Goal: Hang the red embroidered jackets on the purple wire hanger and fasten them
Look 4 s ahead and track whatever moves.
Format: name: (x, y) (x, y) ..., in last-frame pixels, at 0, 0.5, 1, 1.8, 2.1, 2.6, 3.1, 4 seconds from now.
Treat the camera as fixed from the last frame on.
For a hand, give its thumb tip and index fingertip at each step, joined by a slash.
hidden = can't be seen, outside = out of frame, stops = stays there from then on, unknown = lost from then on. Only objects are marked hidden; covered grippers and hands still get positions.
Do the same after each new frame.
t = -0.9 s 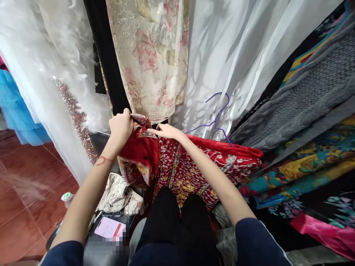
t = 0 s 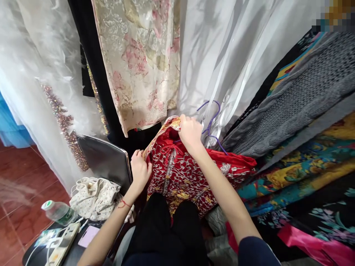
red jacket with gold embroidery: (158, 140) (157, 141) (160, 196) (168, 191) (168, 189) (162, 169) (159, 168) (150, 159)
red garment with silver embroidery: (189, 176) (189, 176) (189, 176) (218, 182) (218, 182) (209, 177) (206, 175) (205, 176)
left hand: (151, 160)/(145, 152) (159, 156)/(151, 167) (186, 143)/(181, 143) (212, 148)/(203, 149) (203, 142)/(199, 138) (190, 182)/(182, 173) (172, 169)/(159, 165) (153, 154)/(154, 153)
right hand: (185, 125)/(181, 122) (191, 129)/(186, 126) (192, 138)/(187, 135) (209, 149)/(212, 157) (212, 147)/(219, 155) (219, 147)/(223, 155) stops

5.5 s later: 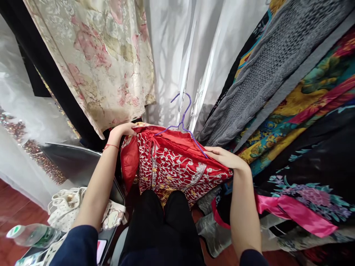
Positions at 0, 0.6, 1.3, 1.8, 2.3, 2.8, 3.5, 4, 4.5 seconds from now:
red jacket with gold embroidery: (133, 151) (191, 137) (176, 138) (170, 136) (170, 144) (173, 147) (187, 153) (188, 152) (178, 155)
red garment with silver embroidery: (179, 168) (179, 168) (179, 168) (179, 168) (179, 168) (193, 169) (199, 174) (184, 165) (174, 157)
left hand: (137, 132)/(138, 131) (137, 124)/(134, 125) (140, 146)/(134, 144) (120, 149)/(123, 144) (144, 173)/(146, 172) (186, 173)/(185, 171) (199, 145)/(201, 144) (216, 153)/(215, 155) (195, 176)/(195, 162)
right hand: (203, 153)/(195, 154) (263, 142)/(255, 148) (208, 157)/(217, 153) (212, 156)/(216, 149) (211, 160)/(213, 152) (237, 162)/(237, 162) (256, 170)/(249, 174) (256, 163)/(250, 169) (207, 180)/(205, 180)

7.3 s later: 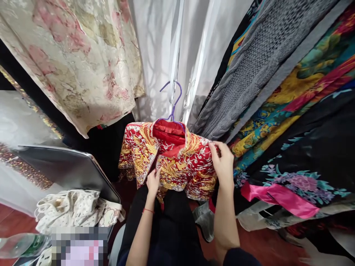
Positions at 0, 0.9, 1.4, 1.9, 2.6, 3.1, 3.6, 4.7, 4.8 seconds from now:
red jacket with gold embroidery: (168, 160) (165, 156) (172, 157) (166, 158) (166, 160) (170, 159) (173, 153) (175, 148) (175, 147)
left hand: (162, 168)/(160, 170) (158, 174)/(158, 178) (176, 166)/(173, 166) (153, 175)/(154, 176) (157, 183)/(156, 182) (162, 180)/(163, 179) (153, 199)/(157, 197) (171, 209)/(168, 204) (169, 207)/(167, 204)
right hand: (213, 143)/(211, 143) (165, 135)/(164, 134) (174, 163)/(172, 161) (172, 177)/(169, 175) unknown

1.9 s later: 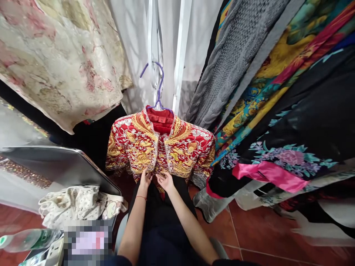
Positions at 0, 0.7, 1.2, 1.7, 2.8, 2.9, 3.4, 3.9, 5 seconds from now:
red jacket with gold embroidery: (161, 149) (161, 151) (164, 150) (167, 144) (168, 139) (168, 137) (167, 136) (167, 137) (169, 138)
left hand: (150, 167)/(151, 168) (154, 174)/(153, 173) (158, 170)/(158, 169) (150, 189)/(154, 187) (167, 197)/(165, 192) (166, 195)/(164, 193) (163, 191)/(161, 190) (162, 186)/(159, 186) (165, 192)/(163, 191)

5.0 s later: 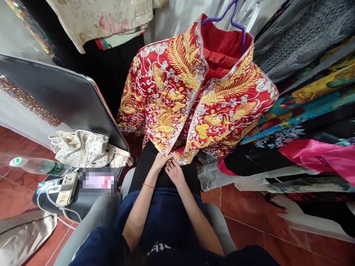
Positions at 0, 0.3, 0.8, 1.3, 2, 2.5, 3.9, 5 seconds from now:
left hand: (176, 155)/(172, 154) (174, 156)/(171, 152) (168, 154)/(167, 149) (170, 158)/(168, 153) (174, 155)/(174, 154) stops
right hand: (171, 158)/(170, 159) (170, 159)/(171, 159) (173, 159)/(173, 158) (173, 158)/(173, 158) (175, 159)/(178, 154) (177, 159)/(180, 153) (179, 157)/(181, 153) (177, 157)/(177, 158)

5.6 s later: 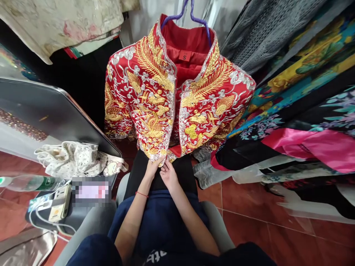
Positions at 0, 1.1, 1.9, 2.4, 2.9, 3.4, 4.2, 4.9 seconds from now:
red jacket with gold embroidery: (176, 98) (178, 99) (168, 104) (167, 107) (166, 109) (168, 107) (163, 105) (163, 103)
purple wire hanger: (189, 6) (189, 6) (189, 6) (189, 6) (189, 6) (189, 6) (181, 12) (181, 8)
left hand: (165, 157)/(163, 153) (164, 159)/(163, 155) (165, 128)/(162, 130) (170, 125)/(169, 124) (164, 94)/(167, 78) (153, 65)/(150, 47) (122, 52)/(119, 72) (118, 58)/(119, 76)
right hand: (166, 158)/(164, 161) (167, 147)/(167, 150) (163, 123)/(162, 127) (176, 78)/(171, 88) (170, 80)/(168, 91) (189, 81)/(189, 93) (210, 64)/(209, 81) (208, 67)/(210, 64)

